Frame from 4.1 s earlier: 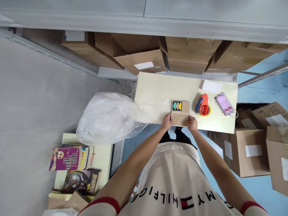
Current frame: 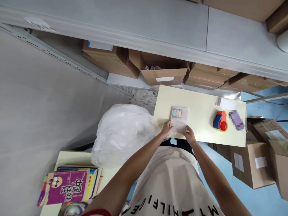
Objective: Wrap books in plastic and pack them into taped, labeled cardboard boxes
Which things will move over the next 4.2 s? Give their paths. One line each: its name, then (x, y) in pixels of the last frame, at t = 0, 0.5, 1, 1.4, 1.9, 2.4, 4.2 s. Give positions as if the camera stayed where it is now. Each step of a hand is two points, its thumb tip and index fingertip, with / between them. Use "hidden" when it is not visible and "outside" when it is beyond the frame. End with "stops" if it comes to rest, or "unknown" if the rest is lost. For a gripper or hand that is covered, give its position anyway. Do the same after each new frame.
small brown book with colorful logo: (179, 119) (168, 98) stops
translucent plastic wrapping sheet: (178, 120) (168, 99) (167, 99) (169, 98) stops
left hand: (172, 126)/(172, 123) (163, 108)/(162, 103) (161, 108)/(160, 101) (164, 122)/(163, 115) (172, 132)/(172, 127) (178, 157)/(175, 152) unknown
right hand: (182, 131)/(185, 125) (173, 113)/(174, 106) (172, 113)/(174, 104) (178, 123)/(181, 117) (186, 136)/(186, 131) (188, 146)/(185, 141) outside

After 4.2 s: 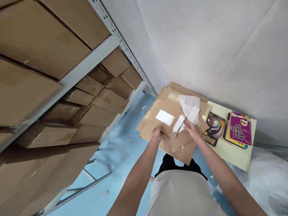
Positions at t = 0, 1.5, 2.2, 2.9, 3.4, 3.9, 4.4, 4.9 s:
small cardboard box with white labels: hidden (227, 157) outside hidden hidden hidden outside outside
white plastic scrap: (190, 108) (234, 195) outside outside outside hidden hidden hidden
right hand: (183, 126)/(185, 121) (223, 202)/(220, 196) outside outside unknown

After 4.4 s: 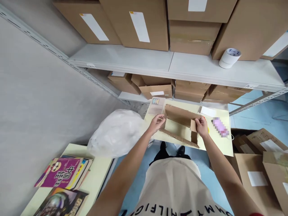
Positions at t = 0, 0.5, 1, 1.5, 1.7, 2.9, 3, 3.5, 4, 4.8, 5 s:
small cardboard box with white labels: (181, 124) (180, 120) (179, 120) (177, 122) (176, 123) (180, 127) (180, 127) (173, 128) stops
orange and blue tape dispenser: (203, 127) (203, 127) (203, 127) (203, 127) (203, 127) (206, 120) (208, 115) (188, 122) (188, 124) (186, 125) (186, 125)
left hand: (164, 118)/(165, 116) (163, 122)/(168, 119) (164, 122)/(164, 121) (166, 123)/(164, 117) (166, 125)/(163, 115) (181, 135)/(181, 121) (181, 135)/(181, 121) (180, 133)/(180, 121) (178, 118)/(177, 120) (162, 120)/(164, 122) (166, 122)/(165, 120)
right hand: (196, 118)/(195, 118) (195, 124)/(196, 119) unknown

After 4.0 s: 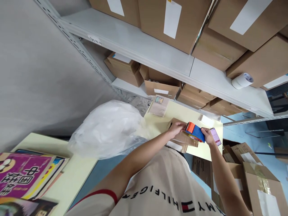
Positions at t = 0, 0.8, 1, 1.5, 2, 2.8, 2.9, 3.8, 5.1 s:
small cardboard box with white labels: (181, 135) (181, 135) (181, 135) (182, 136) (190, 134) (189, 131) (189, 131) (185, 133) (187, 128)
orange and blue tape dispenser: (195, 132) (193, 134) (192, 134) (195, 134) (213, 138) (207, 139) (212, 141) (206, 136) (206, 142)
left hand: (188, 125)/(186, 127) (166, 123)/(168, 125) (169, 126)/(168, 123) (175, 143)/(184, 123) (175, 138)/(182, 122) (189, 146)/(193, 129) (188, 146)/(193, 129) (192, 151)/(198, 137) (178, 117)/(178, 117)
right hand: (201, 128)/(204, 134) (196, 129)/(201, 137) (196, 130)/(201, 137) (197, 130)/(203, 137) (213, 134)/(217, 140) (209, 137)/(211, 142) (212, 139)/(215, 144) (208, 137)/(208, 140) unknown

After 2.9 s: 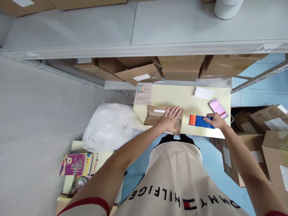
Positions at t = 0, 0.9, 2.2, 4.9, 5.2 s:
small brown book with colorful logo: (143, 94) (143, 94) (143, 94) (138, 93) (129, 91)
translucent plastic wrapping sheet: (143, 95) (143, 95) (143, 95) (138, 94) (130, 92)
small cardboard box with white labels: (163, 118) (160, 120) (154, 117) (173, 113) (169, 113)
orange and blue tape dispenser: (200, 121) (198, 114) (200, 121) stops
left hand: (177, 130)/(181, 110) (181, 135)/(187, 118) (152, 104)/(158, 102) (145, 103)/(140, 98) (132, 101)/(130, 96)
right hand: (201, 118)/(209, 122) (201, 115)/(204, 117) unknown

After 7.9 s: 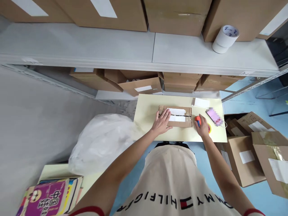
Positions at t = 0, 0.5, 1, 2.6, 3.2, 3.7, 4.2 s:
small cardboard box with white labels: (176, 116) (176, 117) (176, 123) (174, 124) (178, 122) (169, 122) (168, 121)
orange and blue tape dispenser: (201, 123) (208, 117) (187, 119) (195, 121) (206, 123) (197, 123) (194, 123)
left hand: (172, 126)/(171, 112) (172, 127)/(172, 114) (175, 128)/(173, 118) unknown
right hand: (194, 122)/(197, 116) (209, 119)/(208, 122) (188, 114)/(196, 120) (195, 116)/(202, 122) (207, 119)/(214, 124) (198, 119)/(204, 124) (191, 122)/(196, 125)

